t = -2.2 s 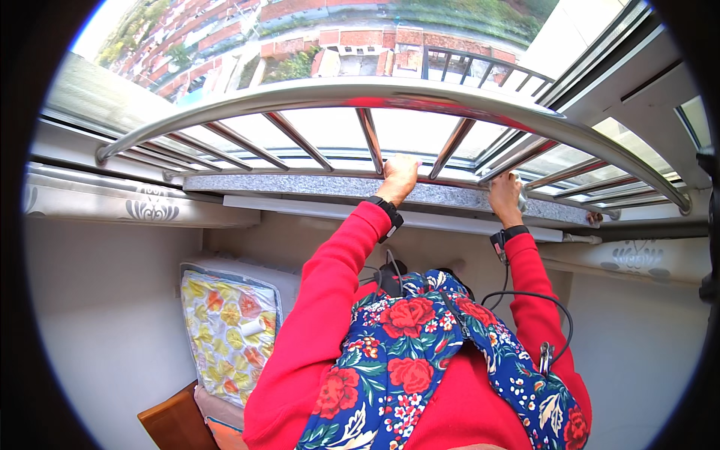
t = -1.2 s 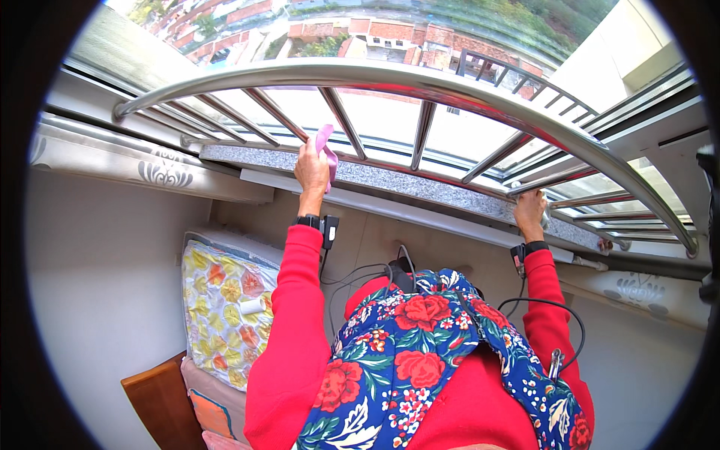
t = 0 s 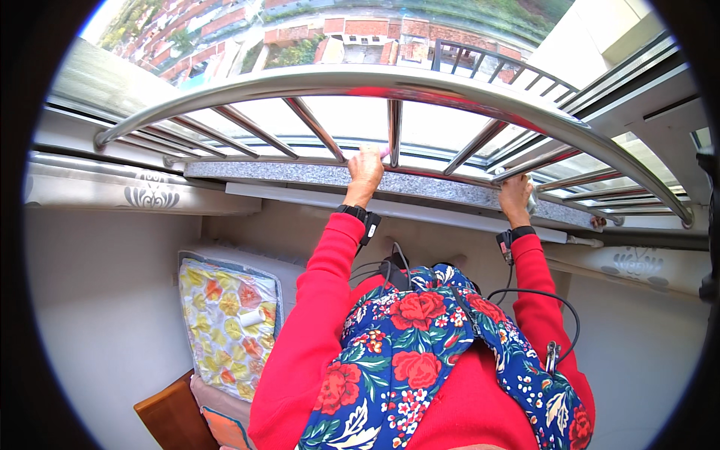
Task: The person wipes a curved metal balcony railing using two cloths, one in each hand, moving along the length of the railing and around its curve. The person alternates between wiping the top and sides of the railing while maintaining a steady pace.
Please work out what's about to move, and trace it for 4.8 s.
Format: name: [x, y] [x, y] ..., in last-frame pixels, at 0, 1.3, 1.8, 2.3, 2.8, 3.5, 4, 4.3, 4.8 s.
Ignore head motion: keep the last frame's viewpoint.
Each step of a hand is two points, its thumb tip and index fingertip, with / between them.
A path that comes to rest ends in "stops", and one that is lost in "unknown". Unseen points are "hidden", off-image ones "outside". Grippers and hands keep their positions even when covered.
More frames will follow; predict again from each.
purple cloth: [382, 153] [298, 148] [296, 147] [294, 148] [294, 148] [290, 156] [303, 150] stops
pale blue cloth: [531, 199] [532, 193] [532, 194] [533, 196] [533, 196] [399, 213] [371, 152] [378, 182] [333, 156]
left hand: [378, 155]/[377, 153] [291, 149]/[298, 143] [287, 157]/[299, 144] [287, 160]/[298, 143] [290, 160]/[301, 145] [295, 161]/[311, 144] [301, 162]/[304, 151] stops
right hand: [506, 185]/[506, 173] [509, 183]/[508, 170] [509, 184]/[509, 172] [506, 183]/[507, 178] [508, 181]/[509, 177] [408, 204]/[400, 193] [375, 156]/[370, 151] [380, 172]/[381, 169] [336, 160]/[332, 150]

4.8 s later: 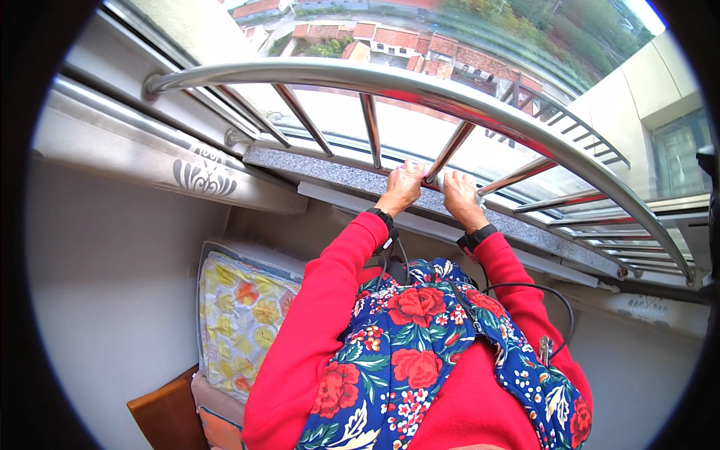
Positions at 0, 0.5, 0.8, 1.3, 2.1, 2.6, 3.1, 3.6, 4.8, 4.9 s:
purple cloth: [421, 169] [368, 180] [359, 151] [359, 175] [408, 194] [295, 185] [262, 130] [285, 161] [348, 200] [354, 197]
left hand: [414, 179]/[421, 170] [361, 184]/[364, 165] [352, 158]/[351, 151] [354, 177]/[363, 165] [413, 182]/[420, 173] [293, 174]/[289, 166] [260, 133]/[261, 130] [277, 153]/[282, 142] [338, 184]/[343, 174] [346, 183]/[352, 171]

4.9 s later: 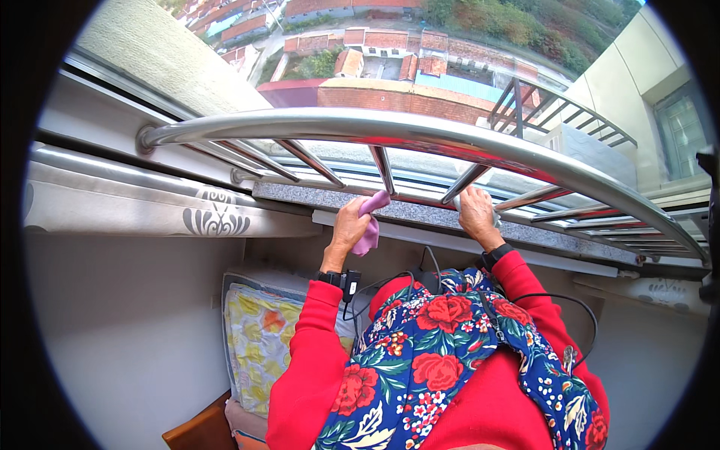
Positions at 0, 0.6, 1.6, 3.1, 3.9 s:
purple cloth: [369, 223] [383, 198] [252, 190] [293, 190] [294, 200]
pale blue cloth: [462, 205] [460, 202] [498, 215] [493, 221] [491, 221]
left hand: [359, 209]/[363, 196] [397, 183]/[387, 191] [246, 186]/[235, 181] [289, 178]/[291, 169] [280, 187]/[279, 187]

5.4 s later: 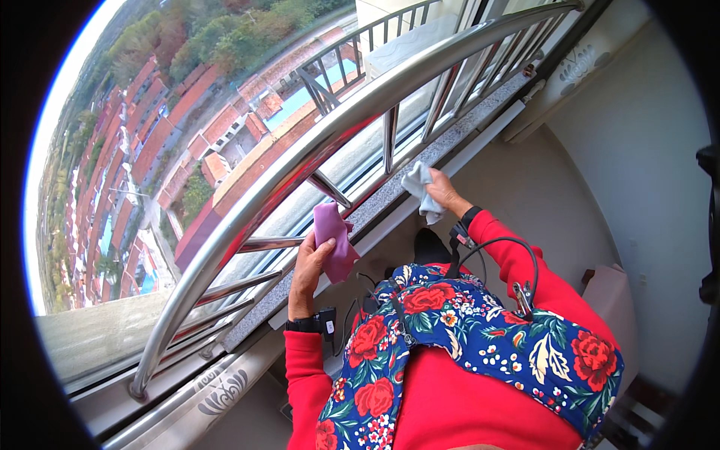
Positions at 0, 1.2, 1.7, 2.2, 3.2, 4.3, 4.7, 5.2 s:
purple cloth: [334, 240] [377, 130] [426, 83] [454, 63] [452, 52] [502, 49] [351, 209] [269, 320]
pale blue cloth: [422, 189] [382, 201] [461, 127] [538, 70] outside [511, 8] [428, 43] [257, 179]
left hand: [334, 241]/[336, 226] [361, 143]/[375, 104] [411, 89]/[427, 42] [447, 60]/[445, 23] [445, 48]/[434, 26] [499, 66]/[485, 28] [348, 204]/[316, 189] [255, 318]/[245, 312]
right hand: [427, 183]/[417, 174] [386, 186]/[382, 182] [467, 115]/[462, 114] [547, 65]/[545, 62] outside [497, 19]/[493, 4] [389, 89]/[372, 54] [227, 261]/[183, 241]

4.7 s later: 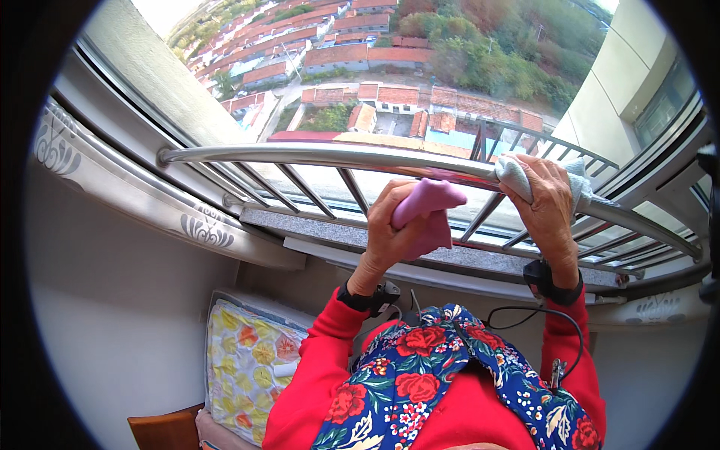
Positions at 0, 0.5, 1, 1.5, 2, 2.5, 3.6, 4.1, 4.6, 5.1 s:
purple cloth: [428, 214] [321, 220] [293, 218] [301, 223] [291, 226] [224, 213] [190, 239] [189, 212] [194, 170] [262, 131]
pale blue cloth: [540, 180] [405, 156] [494, 165] [463, 165] [461, 160] [318, 146] [190, 146] [226, 148] [354, 151] [588, 193]
left hand: [428, 211]/[424, 188] [317, 210]/[314, 203] [286, 206]/[289, 197] [290, 211]/[295, 207] [277, 212]/[280, 208] [211, 203]/[217, 196] [177, 230]/[183, 227] [177, 202]/[183, 197] [185, 166]/[182, 156] [257, 124]/[253, 117]
right hand: [500, 184]/[510, 160] [348, 169]/[343, 137] [448, 163]/[457, 131] [414, 173]/[407, 132] [422, 173]/[403, 129] [288, 157]/[271, 125] [168, 159]/[164, 149] [196, 163]/[186, 148] [304, 164]/[298, 130] [556, 180]/[578, 161]

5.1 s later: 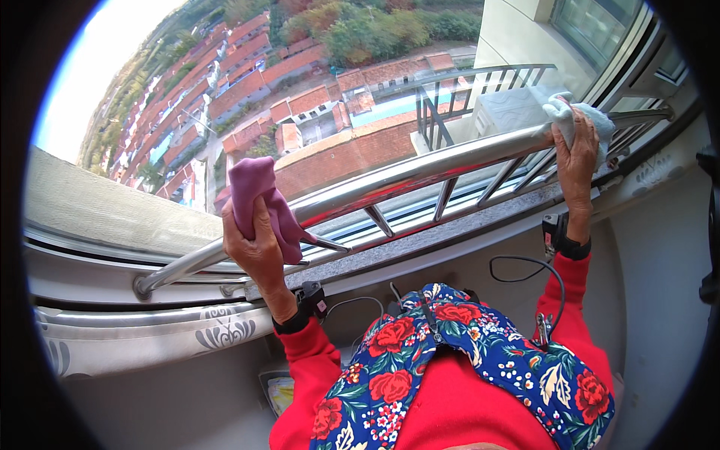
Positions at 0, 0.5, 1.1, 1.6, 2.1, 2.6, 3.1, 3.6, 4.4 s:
purple cloth: [264, 206] [261, 207] [260, 207] [258, 207] [254, 211] [252, 217] [260, 215] [280, 209] [280, 205]
pale blue cloth: [582, 126] [513, 137] [581, 120] [504, 141] [578, 120] [590, 119] [573, 123] [602, 119] [513, 136]
left hand: [256, 201]/[245, 196] [250, 204]/[242, 199] [253, 204]/[241, 200] [252, 205]/[239, 202] [246, 209]/[237, 207] [243, 217]/[233, 219] [250, 216]/[239, 218] [278, 210]/[256, 212] [278, 205]/[255, 204]
right hand: [552, 126]/[563, 103] [474, 164]/[479, 132] [561, 130]/[573, 110] [466, 170]/[469, 138] [556, 129]/[567, 108] [576, 126]/[586, 113] [552, 131]/[564, 113] [588, 122]/[598, 112] [489, 157]/[491, 127]

